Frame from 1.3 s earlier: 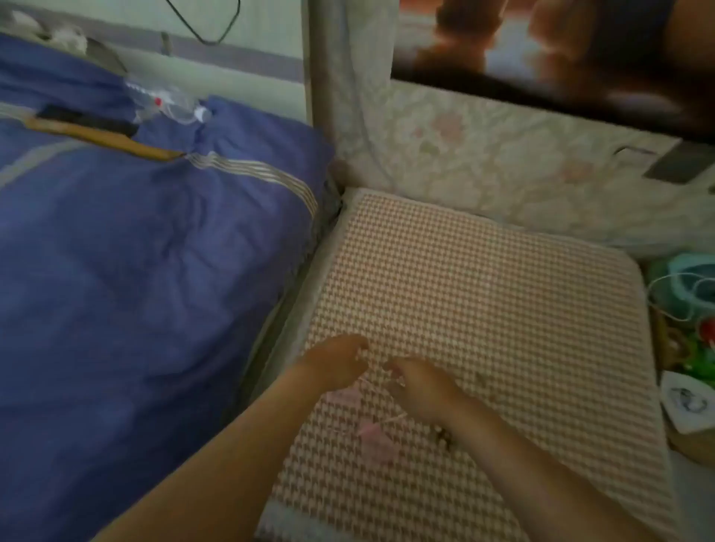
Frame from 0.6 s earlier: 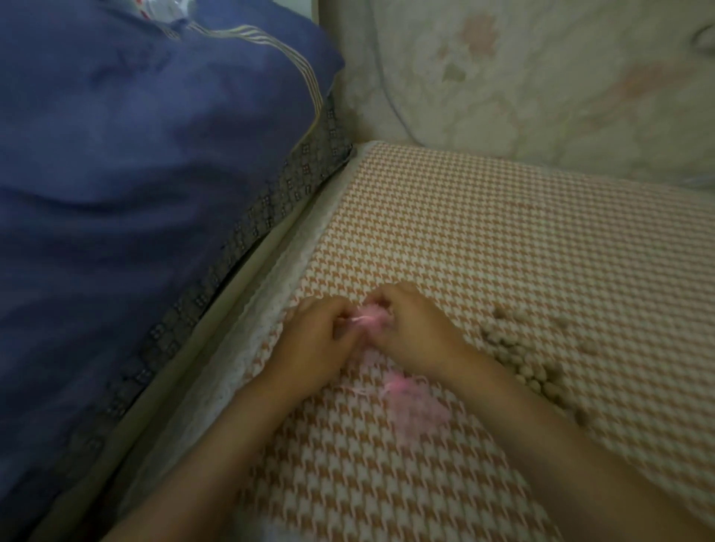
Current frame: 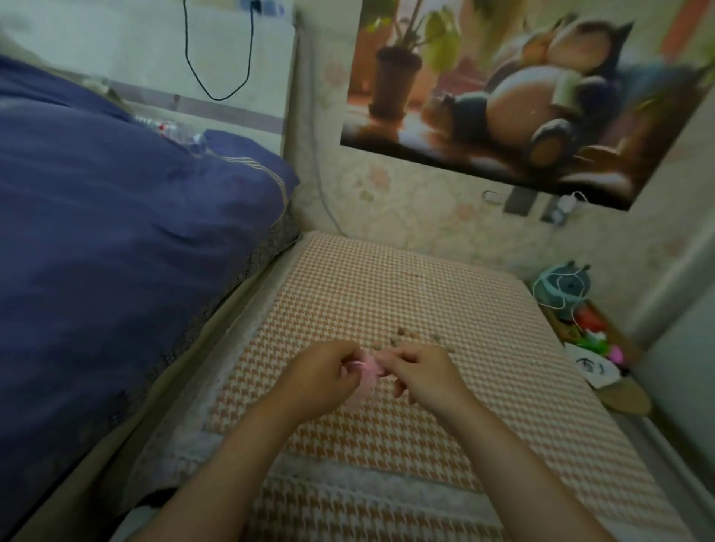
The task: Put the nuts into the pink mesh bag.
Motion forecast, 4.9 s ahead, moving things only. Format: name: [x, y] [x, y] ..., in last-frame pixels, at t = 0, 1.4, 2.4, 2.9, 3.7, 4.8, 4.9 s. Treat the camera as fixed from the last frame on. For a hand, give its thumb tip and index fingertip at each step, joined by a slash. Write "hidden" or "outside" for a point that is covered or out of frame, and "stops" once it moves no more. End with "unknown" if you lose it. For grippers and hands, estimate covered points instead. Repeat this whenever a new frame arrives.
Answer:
pink mesh drawstring bag: [363, 378] [396, 375] [401, 386] [409, 393] [405, 376] stops
left hand: [360, 371]/[363, 373] [383, 353]/[391, 350] [393, 368]/[387, 374] [409, 366]/[382, 382] [397, 361]/[395, 363] [400, 356]/[402, 348] [397, 355]/[400, 347]
right hand: [381, 351]/[373, 363] [403, 362]/[401, 360] [405, 380]/[407, 382] [411, 398]/[403, 393] [421, 372]/[416, 368] [426, 352]/[420, 349] [425, 363]/[418, 362]

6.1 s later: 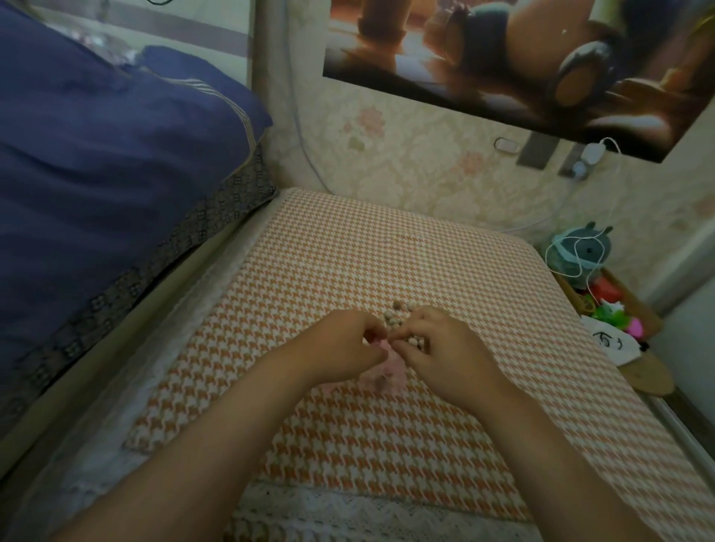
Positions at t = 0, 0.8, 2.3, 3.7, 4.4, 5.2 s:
pink mesh drawstring bag: [385, 369] [394, 356] [423, 367] [429, 370] [379, 347] [377, 352]
left hand: [389, 344]/[390, 334] [364, 334]/[379, 322] [394, 337]/[407, 329] [425, 346]/[435, 350] [377, 328]/[386, 328] [376, 327]/[384, 328]
right hand: [391, 339]/[386, 338] [408, 327]/[408, 345] [446, 344]/[429, 347] [448, 345]/[427, 343] [419, 347]/[407, 339] [382, 324]/[377, 315]

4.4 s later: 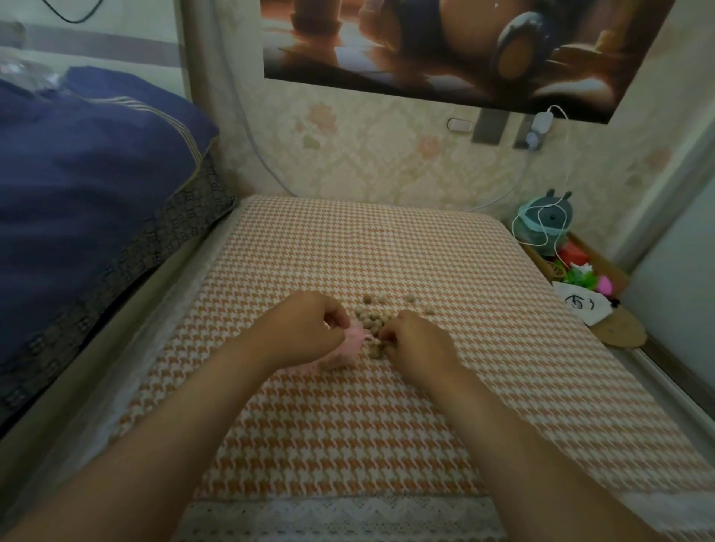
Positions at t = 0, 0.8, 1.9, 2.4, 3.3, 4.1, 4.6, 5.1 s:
pink mesh drawstring bag: [345, 345] [343, 350] [347, 343] [343, 346] [348, 344] [342, 349] [390, 346] [388, 345]
left hand: [340, 326]/[350, 324] [339, 325]/[348, 324] [343, 316]/[352, 312] [339, 320]/[351, 316] [340, 319]/[353, 310] [343, 321]/[359, 319] [347, 321]/[361, 317] [371, 331]/[370, 329]
right hand: [389, 338]/[378, 332] [343, 321]/[338, 313] [375, 303]/[375, 298] [343, 314]/[342, 315] [378, 337]/[375, 342] [348, 318]/[354, 339] [406, 318]/[410, 340] [403, 318]/[398, 336]

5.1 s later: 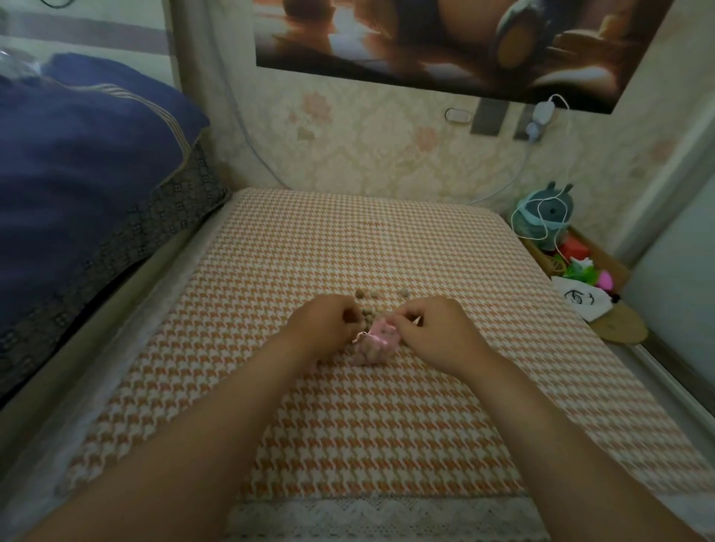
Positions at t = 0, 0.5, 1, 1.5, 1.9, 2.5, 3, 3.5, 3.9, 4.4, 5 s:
left hand: [361, 327]/[360, 324] [390, 321]/[387, 317] [362, 313]/[367, 302] [353, 321]/[360, 318] [381, 297]/[379, 294] [348, 286]/[356, 279] [353, 311]/[370, 304] [369, 289]/[365, 284] [387, 314]/[385, 309] [374, 310]/[383, 312] [371, 313]/[381, 311]
right hand: [393, 314]/[388, 332] [396, 315]/[381, 330] [395, 316]/[386, 330] [392, 314]/[378, 321] [394, 315]/[379, 321] [395, 314]/[381, 324] [391, 310]/[377, 316] [390, 309]/[374, 313] [397, 316]/[387, 332] [439, 302]/[423, 299] [412, 321]/[407, 316]

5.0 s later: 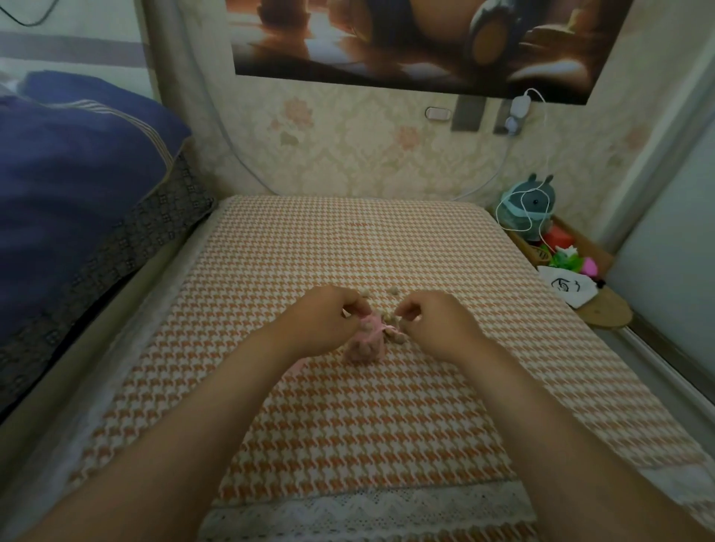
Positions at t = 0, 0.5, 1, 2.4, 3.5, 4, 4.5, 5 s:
pink mesh drawstring bag: [366, 340] [362, 345] [366, 339] [357, 334] [351, 344] [357, 338] [379, 334] [381, 332]
left hand: [360, 313]/[370, 310] [359, 318]/[369, 316] [362, 311]/[370, 309] [355, 306]/[360, 312] [356, 321]/[360, 310] [345, 298]/[351, 300] [347, 317]/[357, 311] [355, 308]/[358, 301]
right hand: [401, 318]/[396, 314] [358, 316]/[354, 314] [395, 325]/[394, 323] [393, 320]/[386, 318] [349, 313]/[349, 306] [371, 313]/[359, 324] [393, 308]/[378, 316] [395, 307]/[378, 314]

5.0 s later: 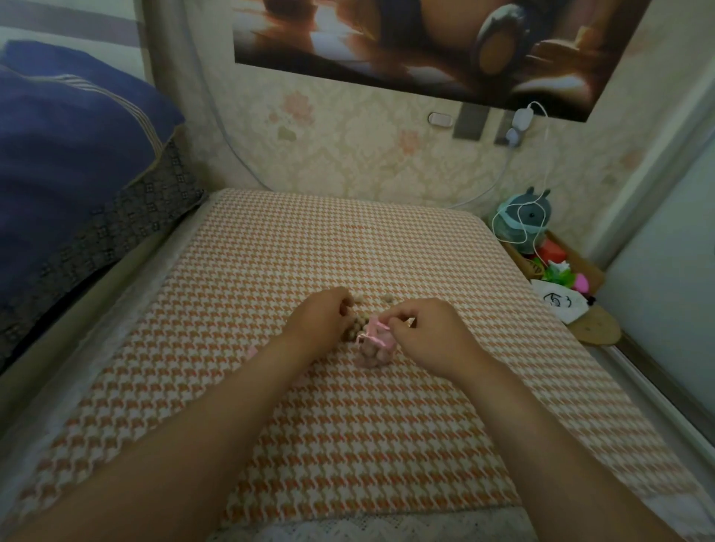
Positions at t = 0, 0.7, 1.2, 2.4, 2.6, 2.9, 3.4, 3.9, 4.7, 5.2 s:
pink mesh drawstring bag: [375, 343] [381, 348] [378, 341] [385, 343] [381, 342] [380, 342] [380, 342] [383, 345] [372, 335] [349, 332]
left hand: [349, 315]/[352, 307] [388, 319]/[390, 315] [354, 328]/[362, 324] [391, 320]/[392, 314] [361, 302]/[369, 301] [344, 324]/[359, 313] [354, 320]/[361, 313] [392, 314]/[393, 311] [370, 305]/[364, 324] [343, 307]/[351, 317]
right hand: [391, 317]/[373, 324] [399, 324]/[382, 333] [399, 316]/[377, 320] [408, 319]/[386, 318] [405, 317]/[386, 316] [405, 319]/[380, 322] [403, 318]/[378, 322] [407, 319]/[387, 330] [419, 306]/[409, 303] [406, 315]/[400, 299]

